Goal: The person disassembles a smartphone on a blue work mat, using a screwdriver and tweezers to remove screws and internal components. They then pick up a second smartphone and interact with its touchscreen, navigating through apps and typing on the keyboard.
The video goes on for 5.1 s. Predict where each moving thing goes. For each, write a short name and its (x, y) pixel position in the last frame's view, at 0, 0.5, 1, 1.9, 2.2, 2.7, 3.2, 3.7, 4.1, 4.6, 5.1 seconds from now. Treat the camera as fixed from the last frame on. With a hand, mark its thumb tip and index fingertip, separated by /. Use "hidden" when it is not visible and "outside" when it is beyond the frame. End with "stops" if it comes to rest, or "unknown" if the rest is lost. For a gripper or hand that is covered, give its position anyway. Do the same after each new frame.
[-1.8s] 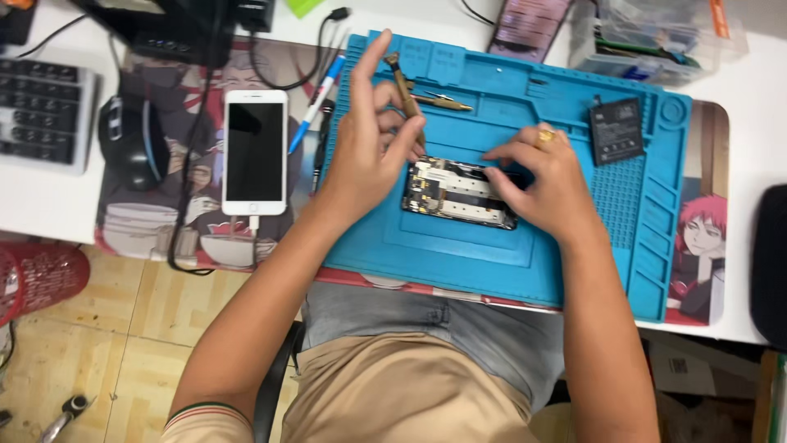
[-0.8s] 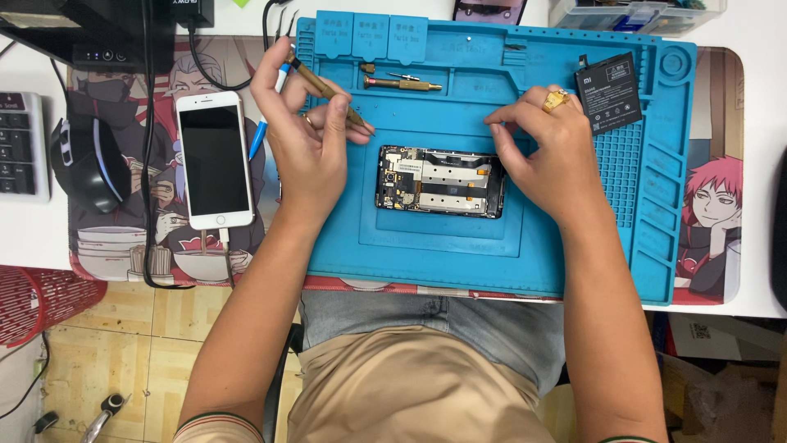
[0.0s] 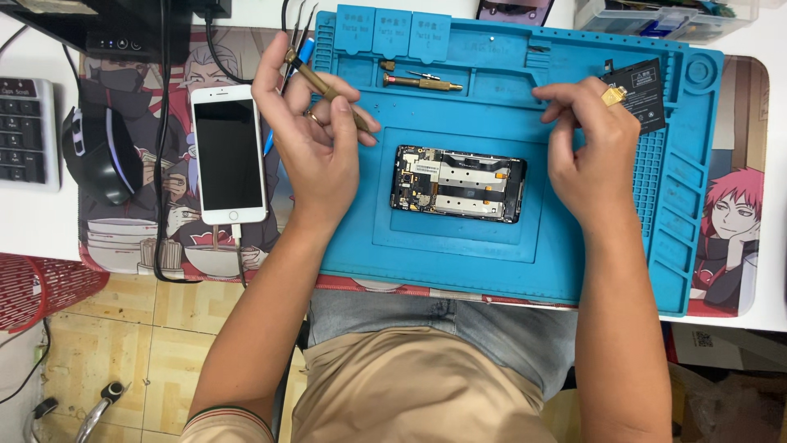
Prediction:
brass precision screwdriver: (331, 95) (315, 102) (325, 101) (334, 76) (384, 72) (413, 92) (426, 103) (428, 106) (425, 107) (347, 89) (347, 58)
left hand: (335, 94)/(283, 45) (332, 121)/(296, 55) (342, 116)/(304, 51) (341, 67)/(296, 27) (398, 73)/(371, 28) (434, 95)/(386, 49) (446, 111)/(403, 66) (445, 114)/(405, 71) (439, 118)/(403, 75) (358, 87)/(320, 61) (358, 65)/(311, 10)
right hand: (574, 115)/(535, 98) (570, 123)/(527, 110) (555, 126)/(515, 120) (571, 95)/(557, 99) (561, 100)/(547, 106) (464, 147)/(471, 132) (459, 147)/(470, 147) (459, 147)/(474, 148) (459, 146)/(471, 125) (625, 79)/(615, 74) (561, 96)/(548, 100)

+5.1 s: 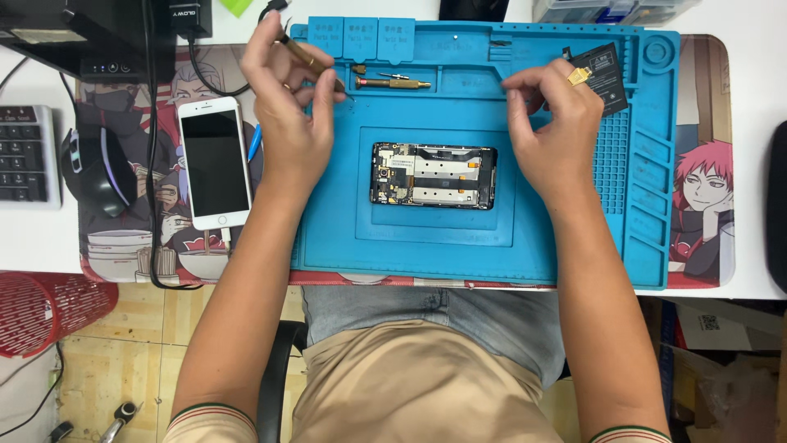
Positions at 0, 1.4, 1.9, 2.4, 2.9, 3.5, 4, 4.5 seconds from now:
opened smartphone with exposed circuit board: (433, 176) (427, 177) (489, 112) (473, 82) (512, 59) (508, 61) (502, 77) (487, 86)
brass precision screwdriver: (314, 65) hidden (294, 156) stops
left hand: (326, 71)/(275, 23) (291, 144)/(281, 109) (271, 49)/(253, 53) (273, 39)/(254, 53) (449, 177)/(447, 170) (523, 220)/(520, 225) (526, 219)/(513, 225) (332, 99)/(323, 102)
right hand: (519, 86)/(507, 90) (420, 207)/(406, 130) (498, 87)/(493, 55) (478, 51)/(482, 37) (532, 22)/(537, 3) (526, 28)/(534, 11) (516, 34)/(519, 22) (494, 52)/(492, 22)

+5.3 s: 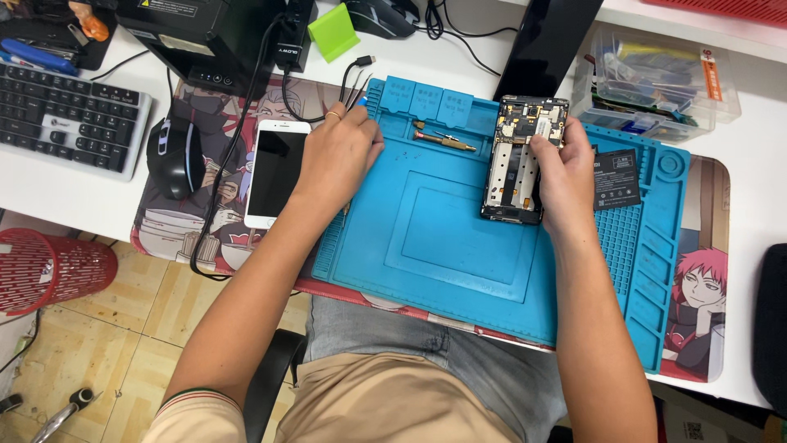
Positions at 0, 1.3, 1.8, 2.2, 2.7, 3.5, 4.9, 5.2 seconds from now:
black curved tweezers: (354, 92) (351, 79) (492, 126) (482, 121) (482, 122) (479, 127) stops
left hand: (376, 147)/(372, 145) (342, 80)/(335, 84) (502, 134)/(506, 119) (491, 131)/(502, 112) (486, 124)/(494, 118) (475, 124)/(484, 127) stops
right hand: (535, 136)/(537, 112) (538, 134)/(547, 110) (542, 135)/(562, 105) (530, 138)/(549, 106) (521, 144)/(541, 105) (516, 157)/(528, 119) (514, 161)/(521, 125) (514, 160)/(522, 122)

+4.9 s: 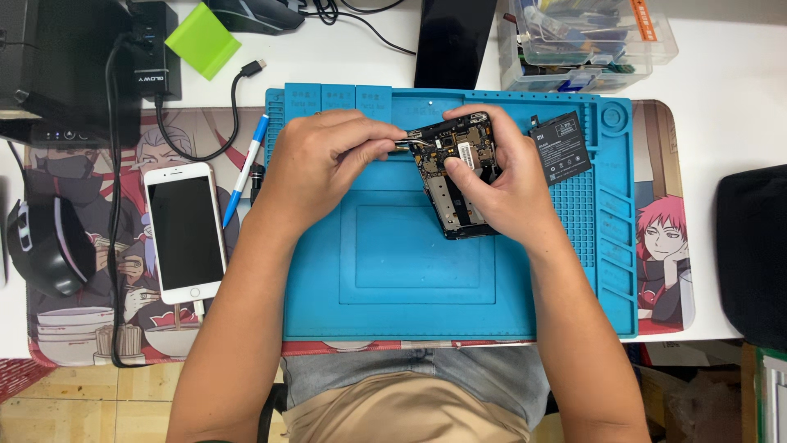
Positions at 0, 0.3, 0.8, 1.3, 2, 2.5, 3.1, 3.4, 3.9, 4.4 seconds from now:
left hand: (394, 133)/(407, 137) (394, 134)/(408, 135) (395, 136)/(407, 136) (400, 135)/(410, 116) (401, 128)/(413, 129) stops

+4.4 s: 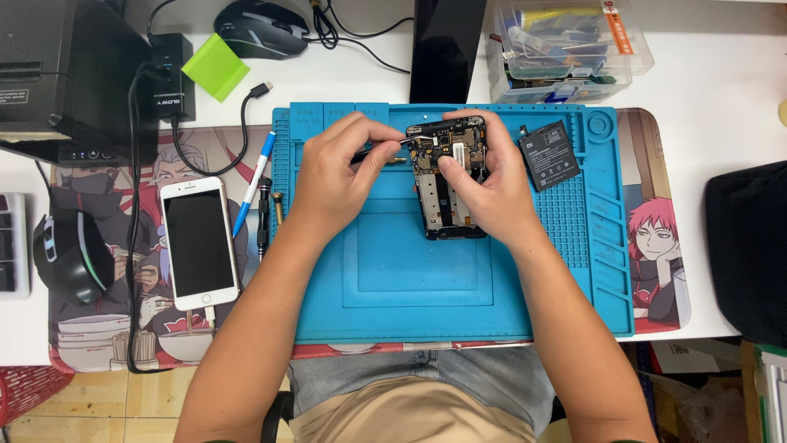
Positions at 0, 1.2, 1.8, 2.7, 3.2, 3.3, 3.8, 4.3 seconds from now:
opened smartphone with exposed circuit board: (450, 177) (480, 158) (475, 161) (456, 174) (452, 221) (447, 233) (443, 253) (439, 245)
black curved tweezers: (381, 148) (347, 174) (357, 174) (358, 149) (217, 150) (230, 165) (248, 189) (248, 189)
black precision screwdriver: (263, 220) (263, 220) (263, 220) (263, 220) (263, 220) (263, 220) (257, 234) (329, 261)
left hand: (398, 139)/(404, 140) (342, 165)/(339, 169) (353, 169)/(352, 175) (374, 144)/(382, 129) (248, 131)/(240, 114) (241, 165)/(239, 148) (259, 213)/(252, 207) (318, 186)/(273, 133)
right hand: (444, 158)/(450, 118) (478, 132)/(489, 96) (471, 133)/(483, 98) (448, 148)/(458, 114) (427, 207)/(411, 162) (420, 228)/(398, 188) (420, 247)/(399, 214) (417, 281)/(391, 208)

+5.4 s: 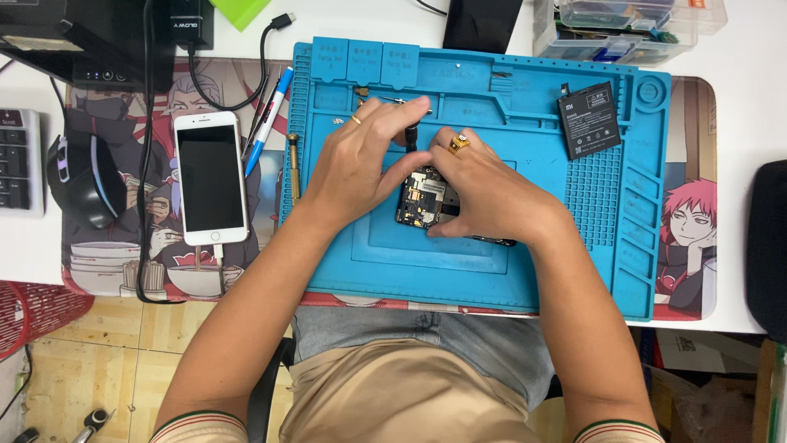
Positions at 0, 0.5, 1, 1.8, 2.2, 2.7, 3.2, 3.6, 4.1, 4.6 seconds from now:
black precision screwdriver: (412, 135) (416, 139) (396, 130) (401, 135) (406, 140) (402, 142) (357, 103) (365, 108) (400, 147) (404, 153)
left hand: (431, 154)/(428, 100) (417, 152)/(424, 101) (402, 145)/(372, 88) (404, 148)/(403, 95) (414, 151)/(423, 104) (414, 153)/(420, 102) (370, 111)/(350, 62) (372, 113)/(370, 94) (401, 170)/(381, 112) (405, 175)/(391, 121)
right hand: (434, 242)/(434, 180) (434, 242)/(425, 173) (431, 240)/(415, 168) (440, 236)/(421, 167) (438, 236)/(428, 174) (440, 233)/(426, 171) (436, 230)/(409, 163) stops

